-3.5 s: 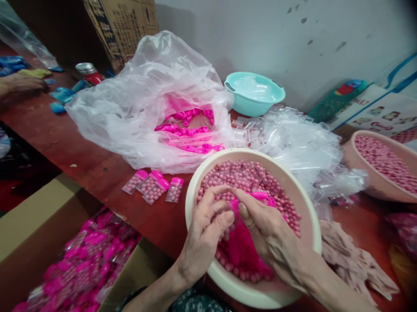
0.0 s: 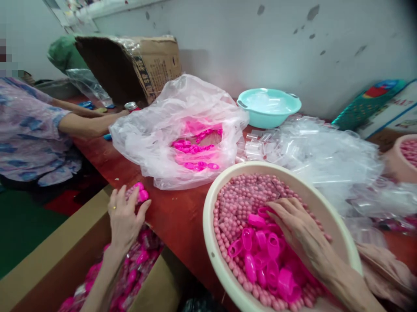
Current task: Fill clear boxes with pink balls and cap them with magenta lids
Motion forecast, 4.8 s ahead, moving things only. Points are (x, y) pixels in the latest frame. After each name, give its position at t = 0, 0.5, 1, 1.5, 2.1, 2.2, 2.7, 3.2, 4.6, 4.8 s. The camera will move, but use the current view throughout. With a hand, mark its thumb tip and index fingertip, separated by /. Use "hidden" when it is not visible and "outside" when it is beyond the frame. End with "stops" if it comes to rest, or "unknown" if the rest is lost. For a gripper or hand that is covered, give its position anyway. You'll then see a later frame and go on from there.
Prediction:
bunch of capped boxes of pink balls: (137, 194) (128, 217) hidden hidden hidden hidden hidden hidden hidden hidden
clear box of pink balls: hidden hidden hidden (253, 207) (254, 195) (255, 197) (261, 217) (258, 215) (106, 253) (149, 237)
magenta flip lid: hidden (271, 210) (289, 201) (284, 202) (275, 196) (278, 196) (270, 207) (263, 206) (109, 241) (152, 223)
left hand: (146, 200)/(138, 189) (137, 210)/(130, 199) (230, 204)/(231, 200) (256, 210)/(256, 217) (267, 205)/(260, 192) (268, 208)/(264, 199) (270, 225)/(270, 227) (266, 218)/(264, 195) (124, 241)/(109, 236) (154, 229)/(147, 217)
right hand: (274, 214)/(265, 209) (278, 216)/(270, 215) (287, 202)/(283, 195) (283, 207)/(278, 197) (275, 202)/(272, 197) (278, 202)/(276, 194) (284, 220)/(272, 203) (254, 231)/(265, 200) (276, 196)/(270, 188) (242, 224)/(229, 225)

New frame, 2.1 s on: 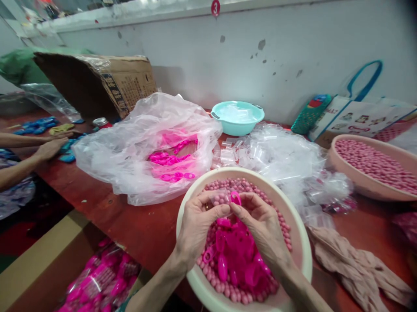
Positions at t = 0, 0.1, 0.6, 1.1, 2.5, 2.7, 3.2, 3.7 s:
clear box of pink balls: (220, 200) (221, 202) (227, 220) (224, 218) (66, 291) (117, 260) (196, 241) (215, 246)
magenta flip lid: (235, 198) (238, 198) (232, 210) (228, 209) (71, 275) (120, 244) (198, 230) (217, 235)
left hand: (230, 208)/(226, 197) (231, 210)/(228, 203) (234, 226)/(235, 228) (228, 220)/(229, 199) (90, 272)/(71, 270) (122, 250)/(115, 238) (202, 239)/(202, 213) (219, 247)/(223, 223)
right hand: (234, 204)/(234, 200) (238, 203)/(237, 197) (244, 219)/(230, 206) (223, 234)/(228, 204) (239, 199)/(236, 192) (204, 229)/(195, 232) (201, 247)/(198, 212) (217, 260)/(214, 238)

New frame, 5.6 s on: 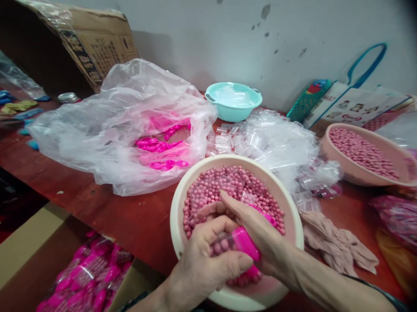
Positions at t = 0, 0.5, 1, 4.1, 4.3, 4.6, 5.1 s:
large clear plastic bag of magenta lids: (134, 130) (134, 130) (134, 130) (158, 96) (160, 98) (156, 106) (155, 109)
right hand: (220, 194)/(202, 219) (203, 228)/(184, 257) (234, 190)/(231, 188) (218, 118)/(221, 124) (212, 121)/(215, 123) (219, 131)/(221, 126) (247, 198)/(248, 197)

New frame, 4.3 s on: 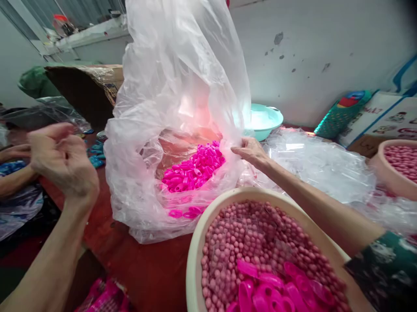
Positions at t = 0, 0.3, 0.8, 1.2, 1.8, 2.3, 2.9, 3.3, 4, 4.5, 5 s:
large clear plastic bag of magenta lids: (179, 132) (175, 142) (174, 145) stops
clear box of pink balls: hidden hidden hidden (268, 269) (246, 261) (237, 272) (234, 270) (232, 266) (244, 279) (240, 286) (236, 286)
magenta flip lid: hidden hidden hidden hidden hidden hidden hidden hidden (262, 262) (248, 277) (241, 268)
left hand: (116, 153)/(112, 138) (181, 197)/(185, 186) (233, 255)/(241, 258) (274, 298)/(277, 257) (259, 268)/(256, 255) (250, 282)/(247, 266) (244, 276)/(243, 262) (239, 273)/(238, 259) (249, 288)/(249, 262) (250, 292)/(257, 282) (246, 289)/(250, 268)
right hand: (231, 149)/(235, 150) (241, 161)/(243, 155) (285, 254)/(285, 249) (283, 265)/(292, 263) (283, 261)/(284, 263) (271, 277)/(271, 279) (268, 282)/(263, 267) (251, 289)/(256, 294) (268, 274)/(256, 269) (279, 306)/(248, 280) outside/(241, 276)

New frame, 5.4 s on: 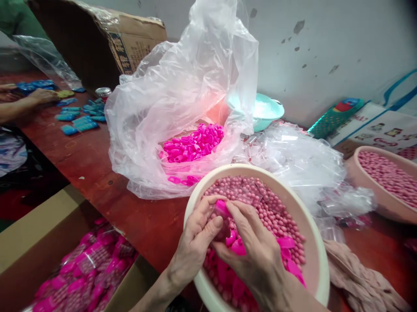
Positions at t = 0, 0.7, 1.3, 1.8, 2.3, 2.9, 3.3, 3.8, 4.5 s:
clear box of pink balls: (220, 223) (227, 226) (220, 224) (109, 249) hidden hidden hidden hidden hidden
magenta flip lid: (222, 208) (235, 214) (222, 212) (102, 232) hidden hidden hidden hidden hidden
clear box of pink balls: hidden hidden hidden hidden hidden (245, 220) (239, 232) (227, 213) (227, 213)
left hand: (223, 215)/(226, 200) (230, 220)/(231, 200) (227, 218)/(229, 207) (126, 235)/(120, 217) unknown
right hand: (224, 233)/(228, 202) (254, 212)/(253, 202) (216, 240)/(220, 211) (279, 205)/(274, 201) (247, 236)/(244, 225) (246, 228)/(244, 218) (247, 228)/(246, 227) (239, 235)/(230, 238) (261, 217)/(251, 213)

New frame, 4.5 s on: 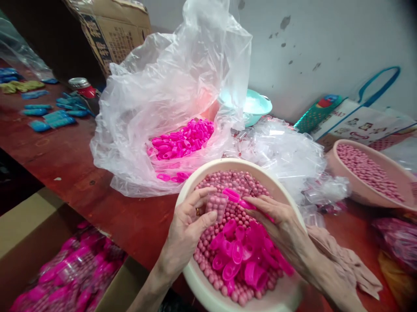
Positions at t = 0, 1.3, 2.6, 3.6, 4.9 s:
clear box of pink balls: (217, 206) (224, 219) (221, 218) (213, 222) hidden
magenta flip lid: (235, 198) (231, 210) (229, 207) (218, 210) hidden
left hand: (219, 210)/(219, 190) (228, 228)/(233, 211) (224, 218)/(225, 193) (225, 221)/(223, 202) (151, 237)/(146, 221)
right hand: (250, 209)/(240, 205) (244, 222)/(231, 211) (248, 199)/(245, 193) (210, 241)/(211, 216) (240, 202)/(239, 207)

